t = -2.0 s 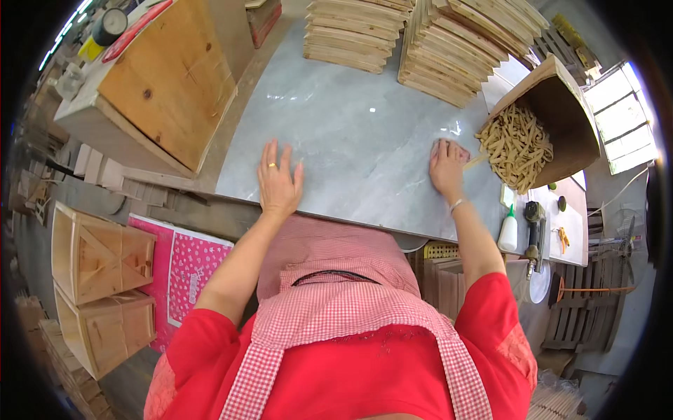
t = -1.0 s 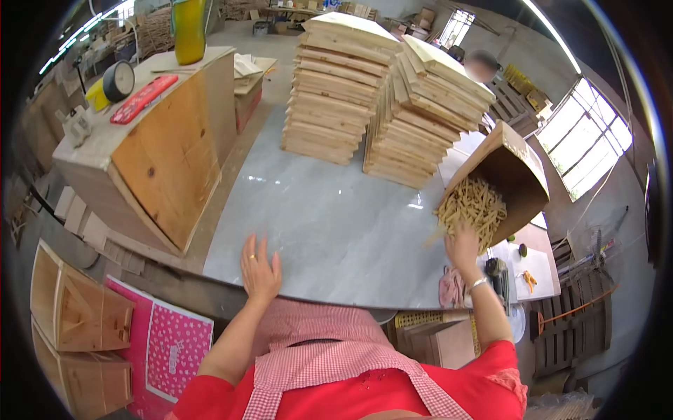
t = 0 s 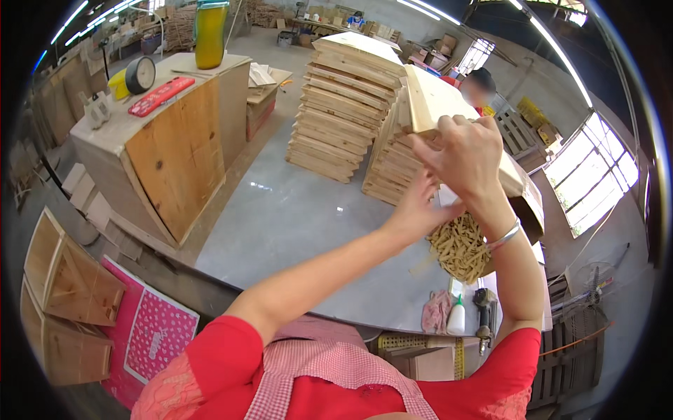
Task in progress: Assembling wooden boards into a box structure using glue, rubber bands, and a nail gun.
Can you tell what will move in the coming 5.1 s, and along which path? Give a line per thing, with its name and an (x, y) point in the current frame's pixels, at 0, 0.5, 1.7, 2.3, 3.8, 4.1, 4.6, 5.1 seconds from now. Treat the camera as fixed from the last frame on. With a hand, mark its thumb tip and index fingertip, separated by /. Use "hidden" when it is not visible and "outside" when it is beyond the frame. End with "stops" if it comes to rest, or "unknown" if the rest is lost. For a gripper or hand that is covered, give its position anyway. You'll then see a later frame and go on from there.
tapered wooden board: (447, 113) (381, 212) (271, 241) (298, 270) hidden hidden hidden (328, 273)
tapered wooden board with brown patch: hidden hidden (328, 293) hidden (285, 253) (291, 251) (315, 251) (298, 243)
pink cloth: (436, 312) (436, 312) (436, 312) (436, 312) (439, 307) (343, 286) (440, 302) (440, 302)
left hand: (461, 203)/(444, 160) (329, 266)/(337, 242) (245, 323)/(235, 303) (273, 344)/(294, 330) (220, 266)/(227, 263) (233, 273)/(239, 270) (253, 273)/(246, 282) (248, 293)/(238, 292)
right hand: (419, 138)/(446, 141) (371, 301)/(397, 282) (327, 150)/(341, 139) (377, 248)/(386, 241) (423, 306)/(430, 299) (325, 304)/(316, 292) (409, 275)/(416, 263) (343, 212)/(350, 207)

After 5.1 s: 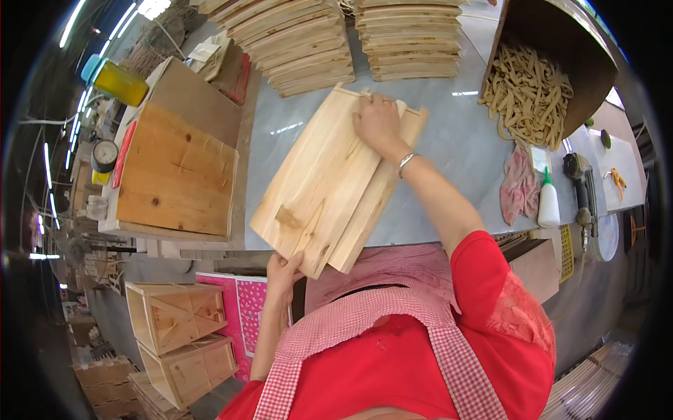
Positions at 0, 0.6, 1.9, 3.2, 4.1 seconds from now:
tapered wooden board: (381, 189) (378, 206) hidden (351, 239) (351, 239)
tapered wooden board with brown patch: (324, 178) (331, 182) (335, 183) (353, 179) (374, 196)
tapered wooden board with two knots: hidden hidden outside (210, 58) (312, 215)
left hand: (301, 252)/(296, 253) (311, 257)/(298, 250) outside (167, 130)/(184, 108) (269, 260)/(266, 253)
right hand: (360, 116)/(366, 107) (372, 123)/(378, 114) (372, 127)/(377, 113) (382, 118)/(387, 107) (349, 124)/(350, 108)

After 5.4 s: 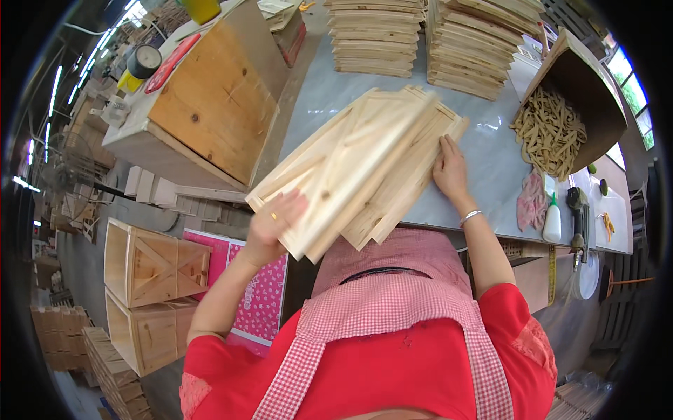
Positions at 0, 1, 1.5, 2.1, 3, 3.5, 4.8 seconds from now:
tapered wooden board: (421, 184) (420, 185) (420, 186) (408, 190) (411, 187) (409, 191) (423, 177)
tapered wooden board with brown patch: (397, 184) (395, 198) (394, 206) (384, 197) (389, 192) (390, 191) (408, 176)
tapered wooden board with two knots: (363, 189) (373, 204) (377, 211) (368, 200) (368, 196) (369, 196) (391, 179)
tapered wooden board with large knot: (331, 168) (358, 176) (335, 181) (338, 168) (340, 167) (339, 169) (349, 164)
left hand: (301, 227)/(306, 204) (303, 219)/(285, 223) (295, 232)/(271, 227) (282, 228)/(280, 223) (283, 221)/(283, 217) (284, 228)/(282, 223) (381, 147)/(382, 131)
right hand: (443, 159)/(444, 137) (428, 121)/(430, 106) (402, 118)/(408, 103) (396, 117)/(404, 112) (394, 122)/(393, 115) (393, 126)/(393, 119) (551, 217)/(568, 215)

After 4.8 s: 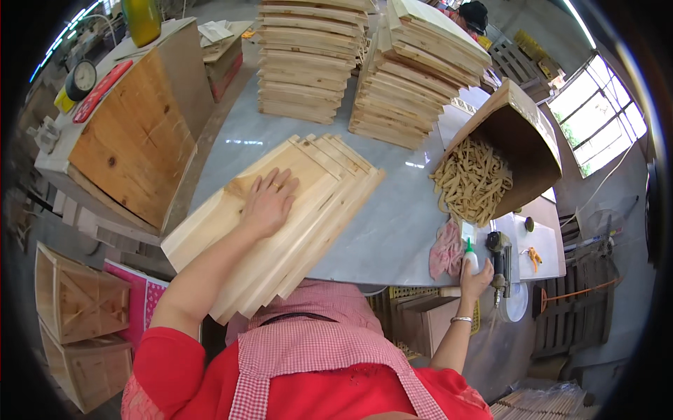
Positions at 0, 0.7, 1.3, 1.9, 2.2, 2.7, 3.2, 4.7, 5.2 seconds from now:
white glue bottle with green nozzle: (470, 261) (416, 183) (364, 146) (403, 170) (370, 150) (374, 158) (373, 157) (319, 146) (369, 187)
right hand: (469, 260)/(487, 256) (415, 190)/(434, 184) (363, 154)/(377, 140) (404, 175)/(413, 161) (373, 151)/(385, 146) (375, 160)/(387, 147) (376, 157)/(389, 153) (320, 148)/(335, 135) (372, 189)/(385, 177)

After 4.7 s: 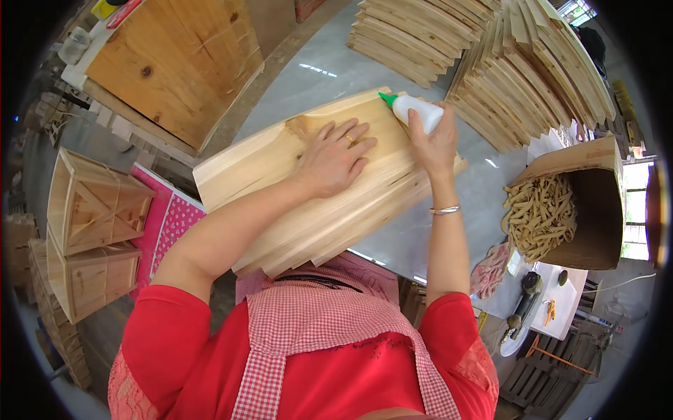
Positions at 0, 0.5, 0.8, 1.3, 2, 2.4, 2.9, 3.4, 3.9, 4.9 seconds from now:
tapered wooden board: (384, 215) (384, 215) (384, 215) (384, 215) (384, 215) (384, 215) (384, 215) (382, 210) (374, 217) (394, 204)
tapered wooden board with large knot: (312, 168) (312, 168) (312, 168) (312, 168) (312, 168) (312, 168) (312, 168) (308, 167) (308, 176) (300, 174)
white glue bottle with green nozzle: (415, 112) (455, 181) (457, 201) (448, 201) (321, 277) (300, 280) (458, 230) (463, 193) (419, 226) (377, 270)
left hand: (361, 161)/(372, 141) (359, 156)/(370, 137) (360, 154)/(369, 135) (359, 153)/(369, 134) (370, 148)/(378, 133) (375, 144)/(383, 127) (197, 140)/(197, 123) (223, 234)/(240, 225) (219, 229)/(244, 215) (241, 235)/(264, 217)
right hand: (413, 113)/(434, 106) (454, 183)/(471, 176) (463, 204)/(469, 203) (454, 203)/(461, 205) (323, 280)/(343, 263) (300, 287)/(318, 266) (466, 238)/(466, 231) (470, 193)/(471, 199) (425, 228)/(435, 226) (387, 278)/(399, 260)

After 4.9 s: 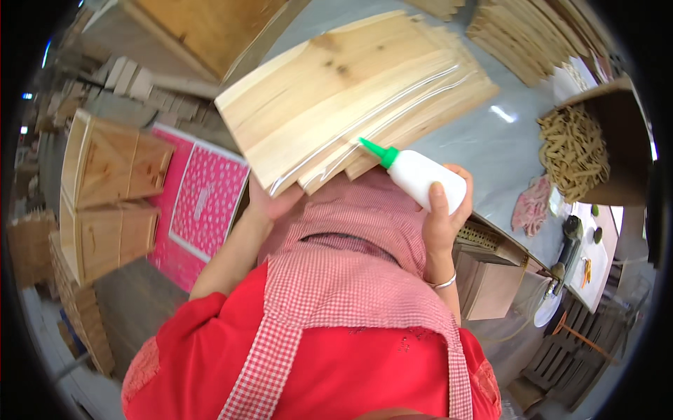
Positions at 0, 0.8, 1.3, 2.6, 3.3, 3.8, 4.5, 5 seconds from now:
tapered wooden board with brown patch: (408, 118) (403, 120) (401, 120) (396, 117) (407, 108) (402, 108) (393, 110) (402, 109)
tapered wooden board with two knots: (373, 119) (378, 112) (374, 113) (365, 114) (379, 100) (373, 99) (356, 107) (372, 113)
tapered wooden board with large knot: (331, 89) (338, 85) (336, 81) (332, 81) (335, 77) (337, 74) (322, 78) (333, 85)
white glue bottle with green nozzle: (423, 178) (510, 126) (495, 130) (449, 175) (528, 121) (516, 126) (438, 182) (445, 178)
left hand: (268, 152)/(293, 136) (262, 156)/(294, 152) (259, 151)/(296, 148) (274, 149)/(314, 144) (282, 143)/(319, 142) (280, 138)/(321, 136) (291, 131)/(333, 130) (298, 159)/(324, 153)
right hand: (435, 184)/(445, 170) (518, 124)/(517, 134) (499, 130)/(512, 136) (466, 184)/(469, 169) (537, 121)/(535, 130) (522, 124)/(531, 132) (433, 188)/(457, 173) (451, 195)/(464, 179)

